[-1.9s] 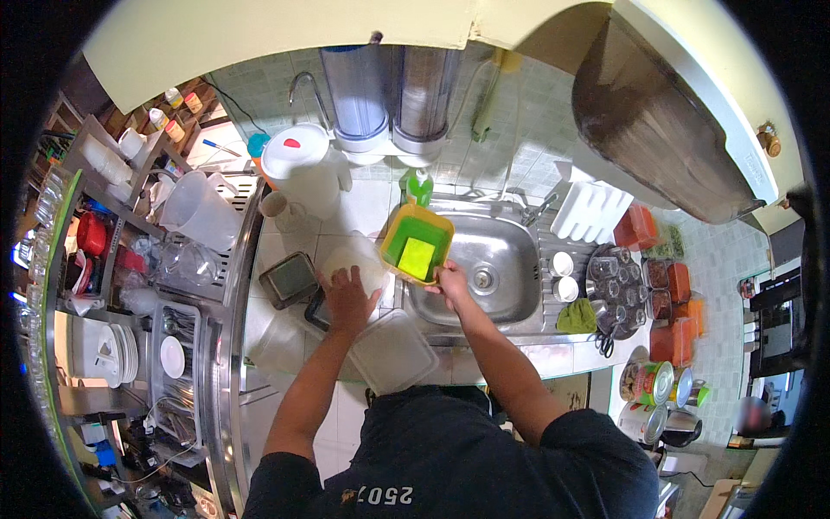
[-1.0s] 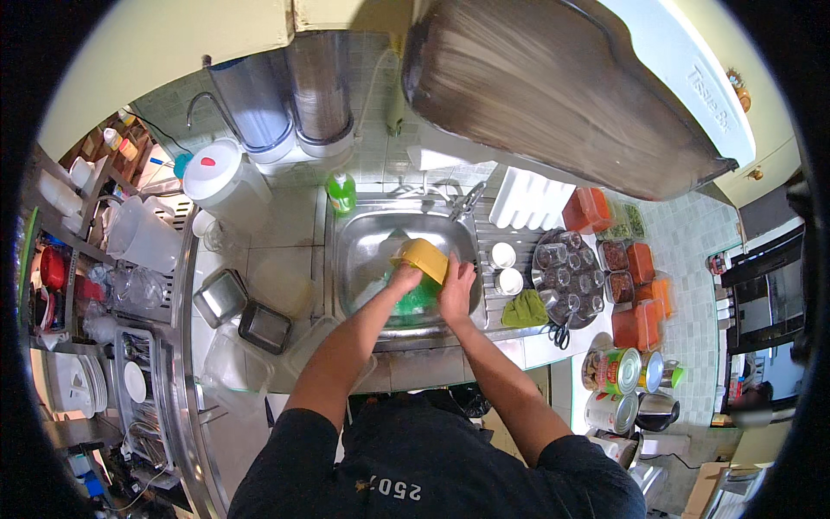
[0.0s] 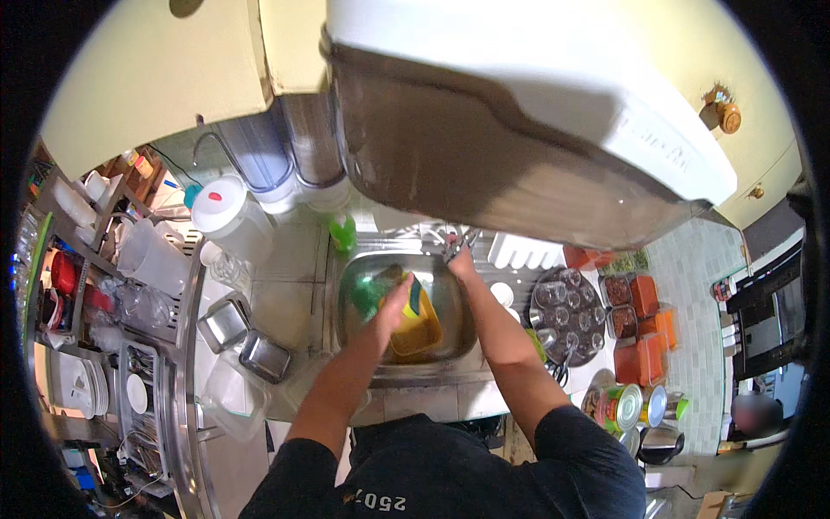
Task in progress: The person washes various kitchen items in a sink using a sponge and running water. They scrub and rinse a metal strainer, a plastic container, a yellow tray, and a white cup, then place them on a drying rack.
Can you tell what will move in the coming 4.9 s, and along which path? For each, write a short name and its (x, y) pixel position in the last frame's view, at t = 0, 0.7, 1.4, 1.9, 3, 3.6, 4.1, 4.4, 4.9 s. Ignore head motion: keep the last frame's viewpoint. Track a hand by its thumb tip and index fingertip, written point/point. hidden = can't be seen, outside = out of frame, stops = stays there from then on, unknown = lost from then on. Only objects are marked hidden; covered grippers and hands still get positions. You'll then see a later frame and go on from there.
yellow-green sponge: (412, 300) (419, 294) (424, 288) hidden hidden (427, 267) hidden hidden hidden
left hand: (411, 276)/(418, 285) (442, 261)/(436, 263) (411, 281)/(411, 276) (436, 256)/(434, 257) (442, 260)/(439, 258) (436, 291)/(434, 284) (428, 262)/(432, 263) (448, 257)/(444, 257) (451, 272)/(441, 265)
right hand: (439, 245)/(447, 234) (436, 260)/(424, 264) (423, 262)/(417, 269) (436, 258)/(424, 259) (443, 260)/(426, 263) (425, 261)/(428, 259) (432, 256)/(423, 262) (449, 261)/(435, 260) (435, 265)/(422, 261)

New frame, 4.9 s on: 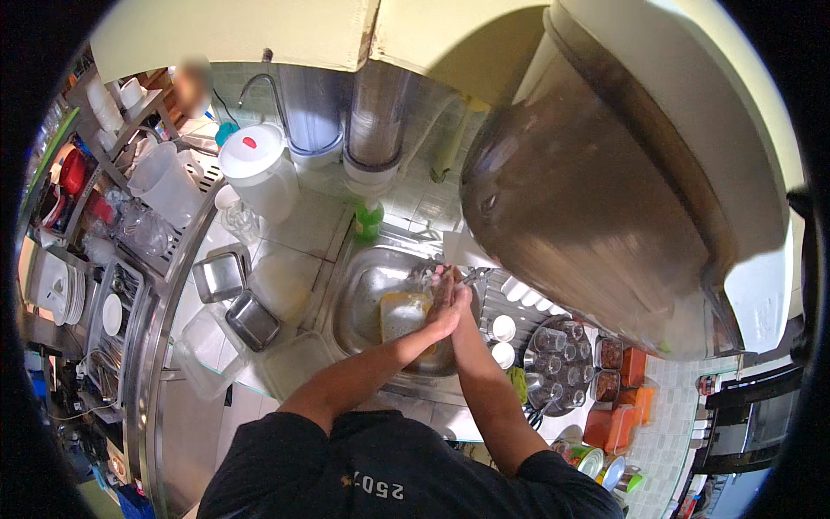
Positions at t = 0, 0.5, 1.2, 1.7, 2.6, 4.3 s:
yellow plastic tub: (405, 319) (405, 319) (405, 319) (409, 308) (414, 288) (394, 283)
yellow-green sponge: hidden (444, 282) (434, 293) (392, 280) (388, 291) (347, 305)
left hand: (463, 290)/(454, 280) (437, 308)/(440, 300) (446, 293)/(438, 290) (402, 285)/(403, 272) (394, 296)/(397, 277) (348, 297)/(365, 284)
right hand: (449, 277)/(436, 269) (439, 277)/(439, 274) (430, 307)/(434, 297) (428, 319)/(429, 309) (423, 268)/(421, 264) (439, 282)/(442, 276)

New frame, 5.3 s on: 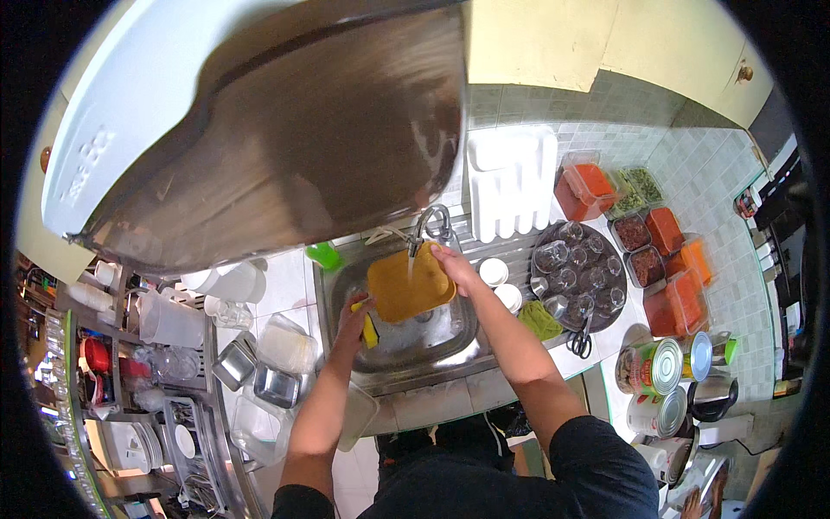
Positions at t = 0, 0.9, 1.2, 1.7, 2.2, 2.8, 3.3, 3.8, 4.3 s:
yellow-green sponge: (367, 327) (401, 353) (423, 342) (398, 338) (408, 343) stops
left hand: (374, 302)/(367, 297) (397, 322)/(402, 329) (418, 312)/(419, 309) (389, 312)/(394, 315) (397, 317)/(403, 316) (397, 316)/(402, 315) (394, 316)/(397, 321) stops
right hand: (433, 247)/(425, 252) (456, 267)/(444, 268) (455, 274)/(449, 273) (447, 288)/(446, 287) (446, 301)/(444, 295) (445, 304)/(445, 297) stops

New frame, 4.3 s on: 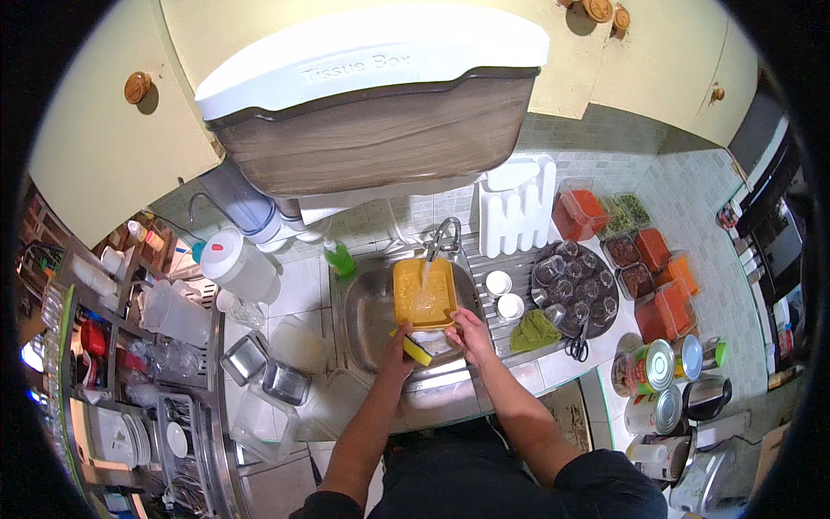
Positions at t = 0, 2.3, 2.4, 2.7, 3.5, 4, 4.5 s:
yellow plastic tub: (424, 293) (424, 299) (424, 295) (425, 294) (425, 293) (411, 297) (344, 309)
yellow-green sponge: (416, 350) (415, 354) (415, 349) (416, 349) (418, 348) (413, 355) (372, 352)
left hand: (407, 323)/(407, 328) (408, 328)/(408, 331) (408, 326)/(408, 330) (406, 323)/(408, 329) (407, 321)/(411, 322) (400, 331)/(404, 332) (353, 339)/(353, 338)
right hand: (453, 315)/(455, 310) (454, 320)/(452, 312) (454, 319)/(452, 311) (455, 317)/(453, 309) (454, 315)/(453, 306) (443, 317)/(441, 309) (382, 306)/(375, 303)

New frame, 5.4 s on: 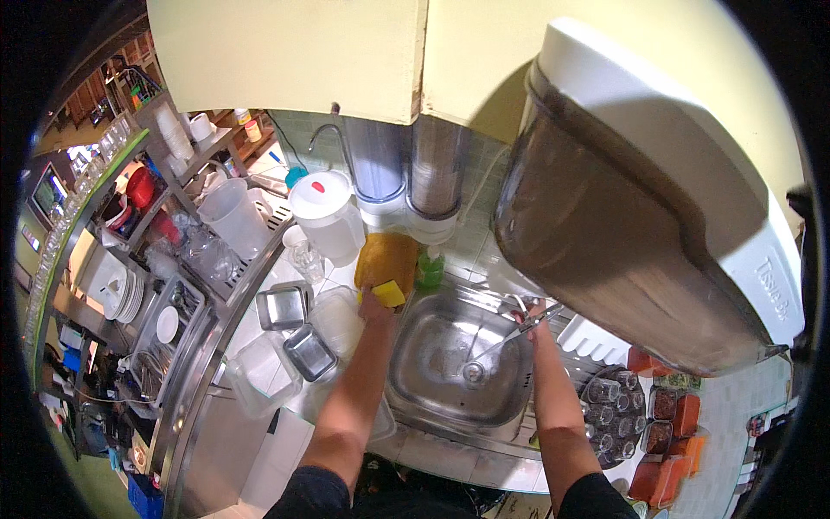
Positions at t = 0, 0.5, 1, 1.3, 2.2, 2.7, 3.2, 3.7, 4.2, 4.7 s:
yellow-green sponge: (388, 295) (422, 379) (389, 438) (354, 493) hidden hidden hidden (296, 517) stops
cream cabinet door with dark inner side: hidden hidden hidden hidden hidden (344, 451) (308, 448) (298, 448) (292, 441) (292, 441)
translucent dish soap jug: hidden hidden hidden hidden hidden hidden hidden (391, 406) (425, 387) (388, 415)
left hand: (368, 280)/(369, 282) (415, 357)/(414, 347) (396, 427)/(401, 406) (364, 483)/(364, 469) (421, 443)/(392, 432) (392, 484)/(370, 472) (326, 513)/(319, 506) (293, 508)/(289, 504) (283, 514)/(277, 513) (283, 508)/(273, 504)
right hand: (518, 309)/(526, 293) (498, 361)/(510, 343) (451, 405)/(454, 393) (402, 475)/(404, 471) (428, 480)/(422, 481) (426, 488)/(422, 488) (434, 445)/(433, 446) (413, 449)/(414, 446) (445, 383)/(453, 381) (408, 414)/(414, 410)

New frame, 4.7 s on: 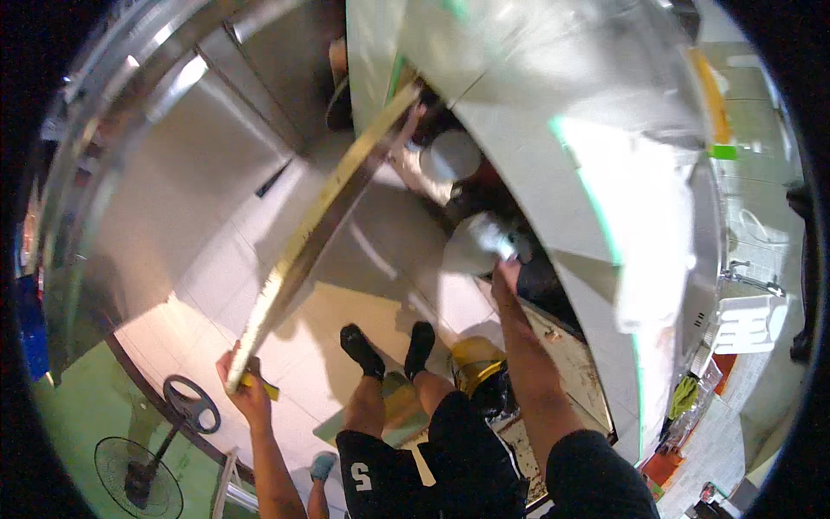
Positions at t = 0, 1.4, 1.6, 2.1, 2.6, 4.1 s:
yellow-green sponge: (263, 387) (318, 425) (318, 421) (320, 427) stops
cream cabinet door with dark inner side: (318, 223) (338, 257) (335, 262) stops
translucent dish soap jug: (482, 244) (739, 226) (739, 224) (739, 212) (727, 202) (746, 200)
left hand: (252, 363)/(235, 350) (293, 379)/(283, 369) (294, 381)/(280, 371) (295, 384)/(280, 372) (295, 385)/(281, 376) (290, 380)/(281, 369)
right hand: (497, 254)/(500, 251) (737, 142)/(730, 159) (724, 132)/(721, 153) (714, 123)/(713, 138) (702, 122)/(702, 132) (720, 122)/(720, 134)

